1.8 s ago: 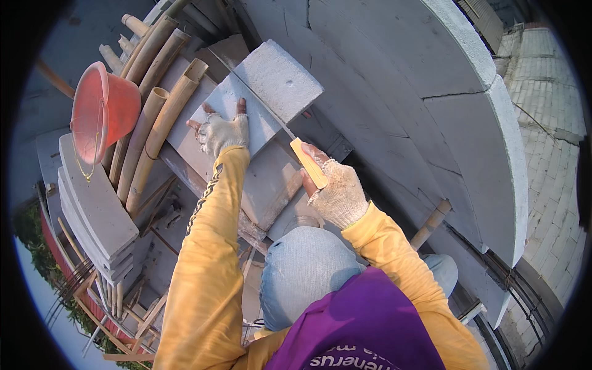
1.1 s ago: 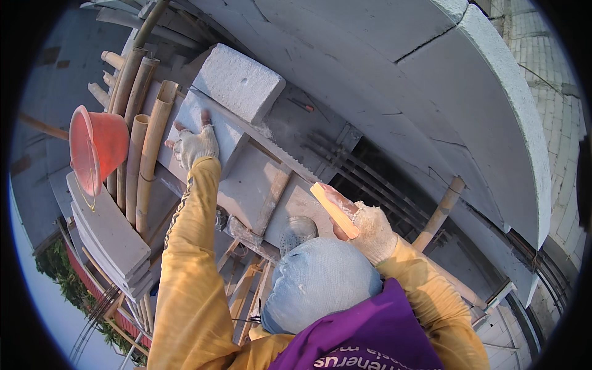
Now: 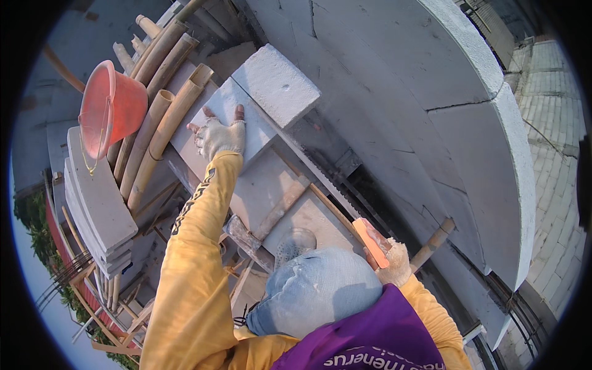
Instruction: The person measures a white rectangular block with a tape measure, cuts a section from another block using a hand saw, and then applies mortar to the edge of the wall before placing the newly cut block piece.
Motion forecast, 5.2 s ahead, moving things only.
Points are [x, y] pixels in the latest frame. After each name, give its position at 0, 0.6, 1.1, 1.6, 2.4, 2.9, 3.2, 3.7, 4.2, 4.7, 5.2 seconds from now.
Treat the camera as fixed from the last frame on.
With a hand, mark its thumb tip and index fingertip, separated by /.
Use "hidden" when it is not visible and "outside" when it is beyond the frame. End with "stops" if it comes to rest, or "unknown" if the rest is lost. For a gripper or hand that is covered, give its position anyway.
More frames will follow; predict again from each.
hand saw with orange handle: [324, 182] [318, 172] [312, 178] [284, 148] [256, 131] [260, 132] [266, 119] [288, 154] [319, 167] [283, 178] [302, 165]
left hand: [241, 107]/[202, 109] [244, 106]/[204, 107] [249, 106]/[208, 103] [251, 121]/[211, 124] [252, 126]/[212, 127] [254, 128]/[214, 129] [258, 123]/[215, 124] [258, 126]/[216, 127] [262, 119]/[218, 120] [253, 121]/[212, 123] [252, 119]/[211, 124]
right hand: [361, 240]/[360, 222] [351, 228]/[351, 203] [345, 237]/[344, 211] [323, 215]/[323, 189] [298, 195]/[299, 160] [304, 199]/[304, 167] [299, 184]/[301, 157] [322, 225]/[325, 201] [356, 240]/[362, 204] [319, 254]/[317, 221] [338, 224]/[332, 185]

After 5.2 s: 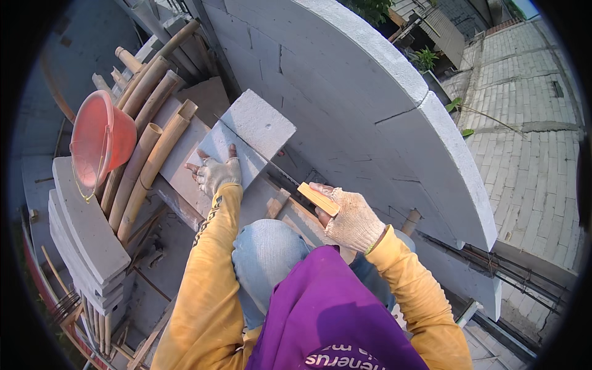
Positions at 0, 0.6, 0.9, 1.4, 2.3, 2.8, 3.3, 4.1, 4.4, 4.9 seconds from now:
hand saw with orange handle: [287, 176] [272, 177] [272, 153] [282, 167] [261, 172] [291, 203] [288, 197] [277, 174] [305, 208] [303, 204]
right hand: [320, 216]/[312, 187] [303, 208]/[294, 182] [280, 178]/[278, 157] [292, 192]/[287, 168] [294, 222]/[293, 208] [336, 250]/[324, 226] [339, 248]/[327, 223] [317, 228]/[320, 222] [352, 257]/[349, 247] [348, 252]/[342, 235]

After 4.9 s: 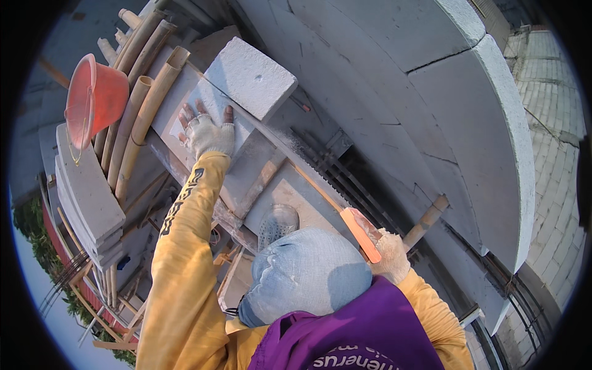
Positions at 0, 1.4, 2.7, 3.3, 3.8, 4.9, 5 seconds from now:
hand saw with orange handle: [305, 169] [297, 166] [266, 124] [265, 130] [256, 124] [252, 127] [273, 156]
right hand: [353, 239]/[349, 217] [344, 239]/[345, 222] [301, 190]/[300, 164] [306, 196]/[304, 170] [296, 192]/[300, 173] [298, 193]/[295, 168] [316, 223]/[313, 197]

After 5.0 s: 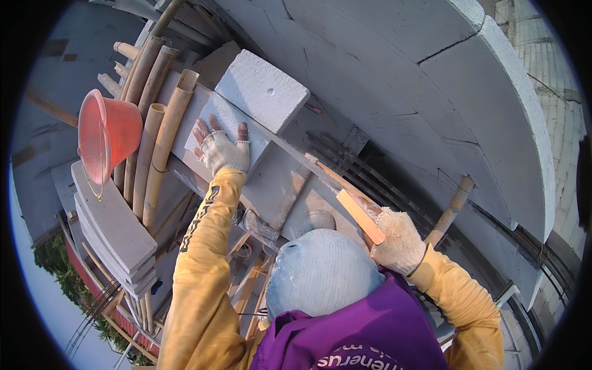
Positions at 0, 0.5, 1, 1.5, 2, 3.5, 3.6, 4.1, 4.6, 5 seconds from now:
hand saw with orange handle: [305, 164] [319, 166] [308, 164] [270, 150] [264, 144] [307, 133] [310, 135] [354, 208] [283, 229] [293, 228]
small white block piece: [262, 91] [262, 91] [262, 91] [262, 91] [262, 91] [273, 101] [278, 101] [276, 99] [283, 96] [274, 100]
right hand: [356, 224]/[350, 199] [360, 233]/[354, 208] [356, 234]/[352, 210] [300, 189]/[303, 174] [298, 188]/[311, 179] [337, 226]/[343, 201] [336, 220]/[342, 206] [422, 312]/[428, 276] [370, 255]/[342, 236] [379, 251]/[351, 234]

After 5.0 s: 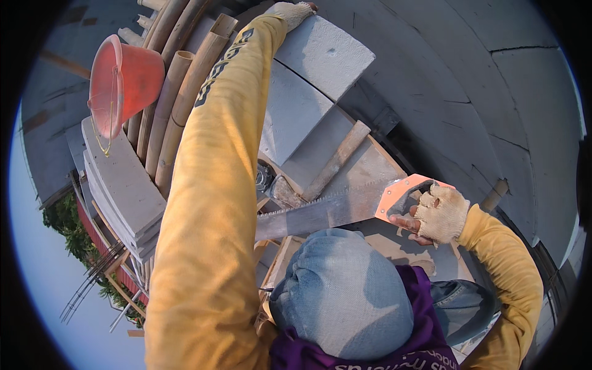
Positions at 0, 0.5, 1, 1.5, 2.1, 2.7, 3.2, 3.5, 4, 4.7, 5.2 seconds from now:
hand saw with orange handle: [344, 208] [346, 180] [334, 189] [312, 156] [320, 155] stops
hatchet with wooden handle: [321, 180] [321, 180] [321, 180] [321, 180] [308, 196] [324, 215] [363, 135] [389, 105] [435, 87] [489, 257] [453, 306]
small white block piece: [324, 55] [325, 53] [325, 55] [325, 54] [323, 53] [330, 51] [328, 53] [331, 50] [331, 47] [495, 95] [516, 253]
left hand: [319, 11]/[313, 12] [316, 9]/[306, 13] [316, 10]/[303, 22] [314, 12]/[300, 20] [314, 9]/[297, 19] [316, 9]/[291, 19] [314, 9]/[294, 25] [317, 9]/[298, 25] [317, 9]/[295, 23] [384, 12]/[383, 28] [480, 160]/[479, 123]
right hand: [413, 241]/[388, 219] [396, 183]/[377, 175] [382, 202]/[361, 194] [354, 180]/[343, 171] [317, 198]/[309, 185] [309, 228]/[309, 219] [348, 156]/[348, 163] [366, 86]/[363, 123] [393, 89]/[396, 120] [460, 260]/[473, 254] [427, 299]/[427, 301]

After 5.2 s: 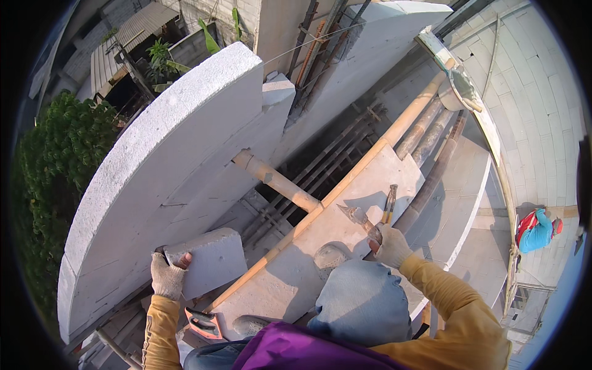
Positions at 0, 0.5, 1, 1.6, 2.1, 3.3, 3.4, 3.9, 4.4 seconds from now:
hatchet with wooden handle: [368, 227] [461, 298] [479, 309] [486, 284] [462, 202] hidden hidden hidden hidden
small white block piece: [209, 262] [183, 321] outside [222, 336] [340, 191] [312, 184] [308, 187] [308, 189] [304, 191]
left hand: [189, 254]/[169, 247] [186, 341]/[136, 306] outside outside/[145, 320] [355, 248]/[274, 174] [298, 206]/[283, 169] [293, 207]/[280, 173] [291, 213]/[281, 181] [288, 214]/[274, 181]
right hand: [371, 244]/[379, 236] [456, 310]/[459, 305] [475, 324]/[472, 323] [483, 306]/[480, 303] [461, 219]/[463, 221] [330, 118]/[334, 113] [290, 109]/[297, 101] [262, 92]/[273, 91] [263, 90]/[274, 88]

